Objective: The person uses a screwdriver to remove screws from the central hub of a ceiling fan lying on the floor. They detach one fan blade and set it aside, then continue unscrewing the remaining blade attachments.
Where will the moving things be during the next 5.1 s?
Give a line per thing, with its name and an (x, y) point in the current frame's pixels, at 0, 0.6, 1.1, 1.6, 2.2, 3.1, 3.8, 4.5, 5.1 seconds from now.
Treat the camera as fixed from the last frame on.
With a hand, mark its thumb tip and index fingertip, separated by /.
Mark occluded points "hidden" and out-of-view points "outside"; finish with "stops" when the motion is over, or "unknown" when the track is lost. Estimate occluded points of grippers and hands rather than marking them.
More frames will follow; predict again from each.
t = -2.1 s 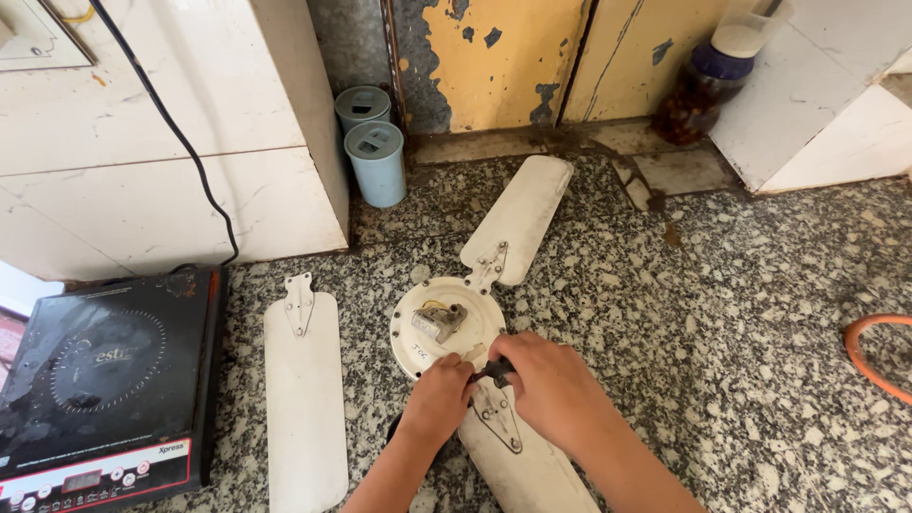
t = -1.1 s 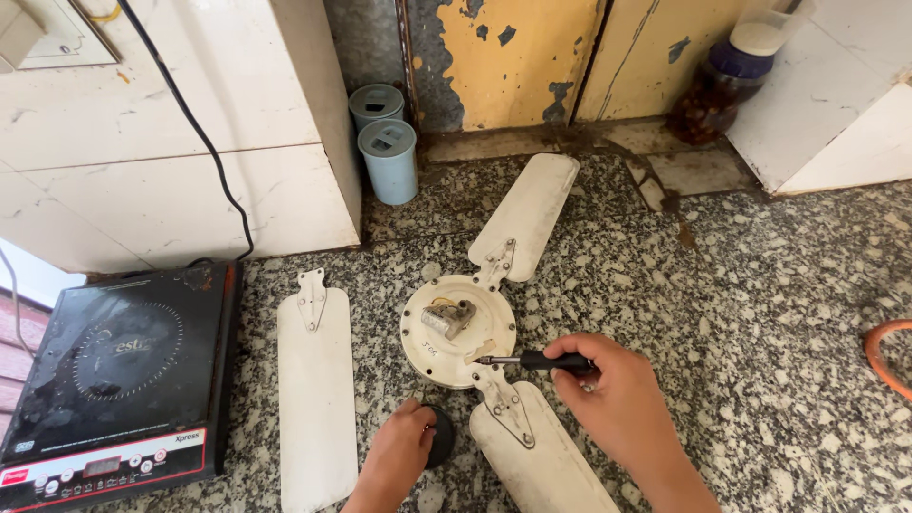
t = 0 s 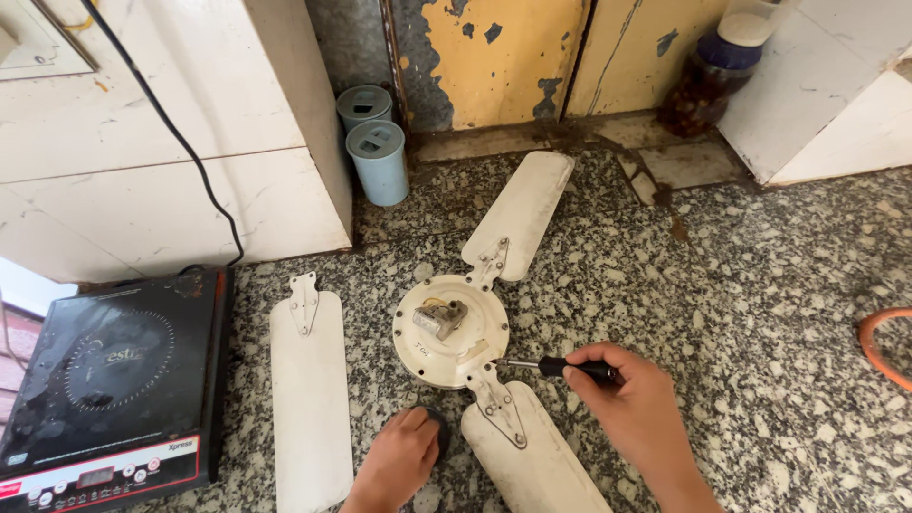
black-handled screwdriver: (556, 368) (537, 367) (539, 366) (537, 365) (536, 365) (535, 365) (506, 366) (491, 368) (515, 364)
white ceiling fan hub with blade: (450, 331) (447, 327) (447, 325) (447, 326) (446, 326) (444, 325) (442, 327) (437, 326) (433, 326)
left hand: (436, 439)/(432, 437) (480, 389)/(478, 363) (480, 391)/(483, 366) (481, 391)/(483, 367) (481, 390)/(484, 368) (482, 391)/(484, 366) (481, 392)/(472, 343) (479, 393)/(467, 339) (478, 393)/(465, 340)
right hand: (570, 375)/(571, 363) (536, 370)/(539, 361) (534, 371)/(535, 362) (531, 368)/(533, 358) (531, 369)/(531, 359) (525, 366)/(529, 359) (518, 357)/(548, 369) (495, 372)/(524, 369) (516, 377)/(531, 369)

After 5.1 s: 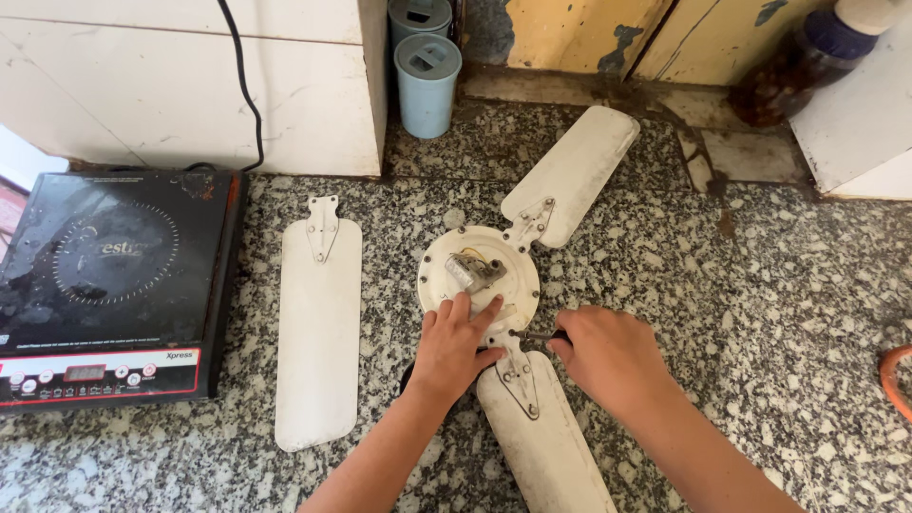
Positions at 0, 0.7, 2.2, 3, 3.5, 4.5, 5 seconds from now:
black-handled screwdriver: (553, 335) (529, 338) (539, 337) (548, 328) (526, 333) (533, 329) (538, 327)
left hand: (501, 356)/(496, 298) (496, 352)/(499, 303) (497, 350)/(498, 300) (496, 349)/(498, 300) (496, 350)/(499, 301) (527, 343)/(528, 331) (528, 338)/(519, 324)
right hand: (553, 349)/(569, 342) (541, 350)/(561, 345) (549, 351)/(568, 351) (551, 337)/(563, 334) (542, 346)/(553, 332) (516, 314)/(533, 284) (542, 313)/(545, 309)

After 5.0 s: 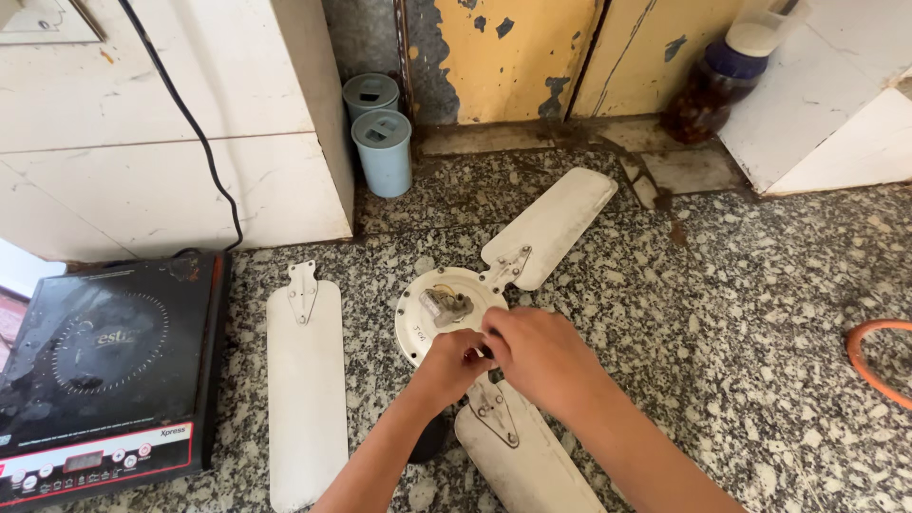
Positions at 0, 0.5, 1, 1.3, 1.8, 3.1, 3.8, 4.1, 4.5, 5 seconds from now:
black-handled screwdriver: (487, 351) (487, 345) (496, 334) (494, 329) (496, 333) (486, 337) (479, 341) (475, 349) (489, 346) (475, 335)
left hand: (494, 364)/(486, 352) (490, 361)/(485, 351) (489, 360)/(485, 351) (487, 362)/(480, 350) (487, 363)/(482, 352) (479, 361)/(473, 354) (457, 378)/(465, 361) stops
right hand: (489, 337)/(492, 333) (489, 334)/(507, 332) (483, 348)/(498, 312) (482, 339)/(502, 314) (486, 337)/(499, 311) (490, 336)/(489, 315) (478, 344)/(475, 328) (481, 351)/(472, 328) (481, 354)/(490, 331) (478, 346)/(492, 331)

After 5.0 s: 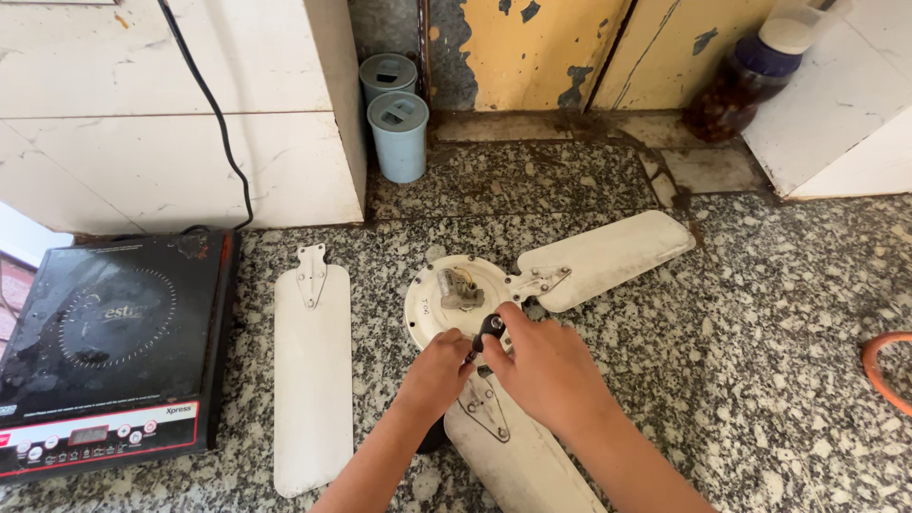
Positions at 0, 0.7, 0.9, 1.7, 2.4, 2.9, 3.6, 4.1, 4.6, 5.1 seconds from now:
black-handled screwdriver: (489, 331) (483, 344) (489, 342) (489, 360) (490, 347) (494, 346) (500, 359) (520, 351) (542, 360) (565, 361)
left hand: (472, 369)/(468, 359) (472, 364)/(473, 354) (469, 368)/(468, 357) (469, 367)/(466, 362) (470, 368)/(466, 359) (464, 368)/(469, 359) (468, 367)/(467, 363) (470, 360)/(457, 355) (423, 411)/(419, 404) (457, 411)/(433, 405)
right hand: (491, 342)/(506, 327) (475, 345)/(490, 343) (490, 351)/(493, 337) (498, 352)/(497, 337) (501, 355)/(495, 334) (489, 355)/(496, 328) (504, 365)/(505, 334) (538, 370)/(522, 346) (575, 360)/(570, 351) (623, 366)/(608, 361)

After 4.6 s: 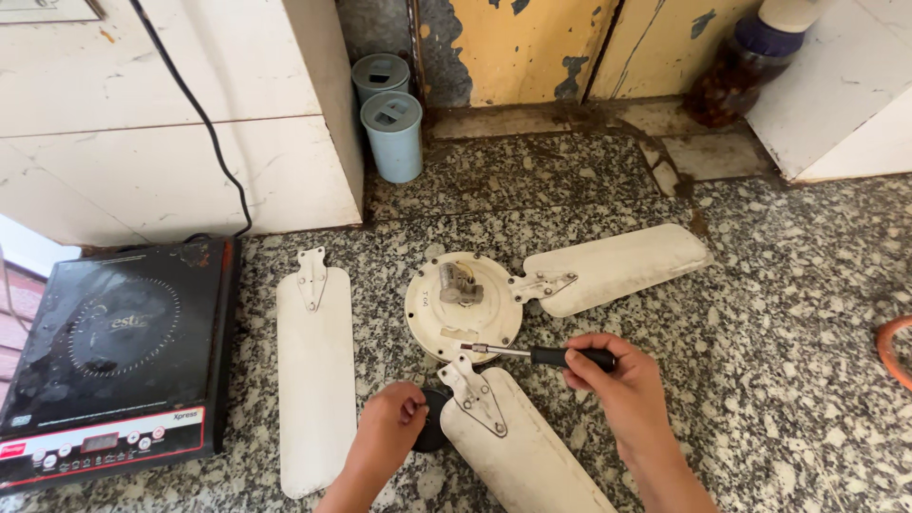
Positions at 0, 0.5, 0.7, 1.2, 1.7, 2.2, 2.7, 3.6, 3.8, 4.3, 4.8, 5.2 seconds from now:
black-handled screwdriver: (542, 355) (565, 356) (572, 362) (555, 368) (533, 350) (557, 342) (520, 363) (466, 388) (484, 384) (491, 399) (491, 401) (501, 395)
dirty white fan blade: (516, 450) (516, 451) (513, 445) (281, 316) (308, 350) (325, 361) stops
left hand: (425, 409)/(420, 402) (459, 407)/(437, 401) (458, 403)/(453, 405) (218, 411)/(231, 403) (289, 426)/(310, 413) (360, 416)/(366, 408) (405, 440)/(422, 426) (448, 398)/(452, 402) (438, 418)/(437, 411) (425, 432)/(423, 422) (460, 408)/(465, 403) (464, 402)/(468, 396)
right hand: (574, 354)/(570, 345) (624, 360)/(608, 355) (631, 367)/(616, 364) (620, 362)/(605, 361) (590, 354)/(575, 356) (578, 367)/(560, 340) (538, 398)/(522, 364) (453, 413)/(455, 401) (462, 411)/(469, 406) (471, 422)/(474, 415) (470, 419)/(470, 413) (476, 412)/(477, 403)

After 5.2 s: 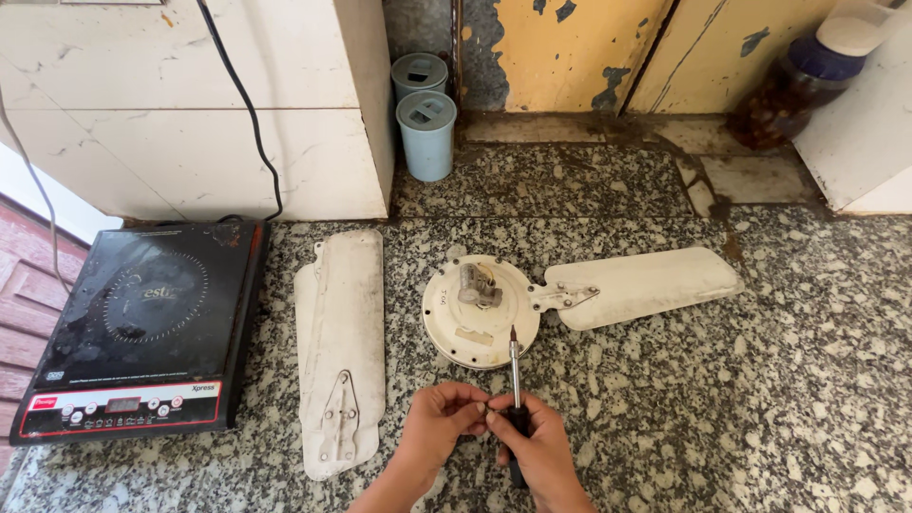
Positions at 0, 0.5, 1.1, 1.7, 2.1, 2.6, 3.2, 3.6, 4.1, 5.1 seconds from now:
black-handled screwdriver: (517, 402) (519, 396) (528, 392) (532, 396) (535, 397) (535, 397) (533, 392) (537, 380) (540, 384) (540, 389)
small metal screw: (486, 408) (486, 405) (470, 363) (465, 357) (469, 354) (473, 358) (467, 356) (462, 355) (458, 353) (454, 348)
left hand: (479, 406)/(484, 400) (480, 404)/(486, 397) (467, 360)/(471, 360) (462, 352)/(462, 351) (465, 354)/(465, 350) (472, 363)/(477, 352) (474, 361)/(477, 355) (461, 361)/(465, 350) (455, 357)/(458, 347) (452, 353)/(454, 341)
right hand: (491, 416)/(492, 408) (492, 409)/(494, 404) (506, 395)/(499, 385) (511, 402)/(506, 396) (515, 404)/(510, 397) (515, 404)/(509, 396) (518, 399)/(511, 393) (543, 396)/(540, 383) stops

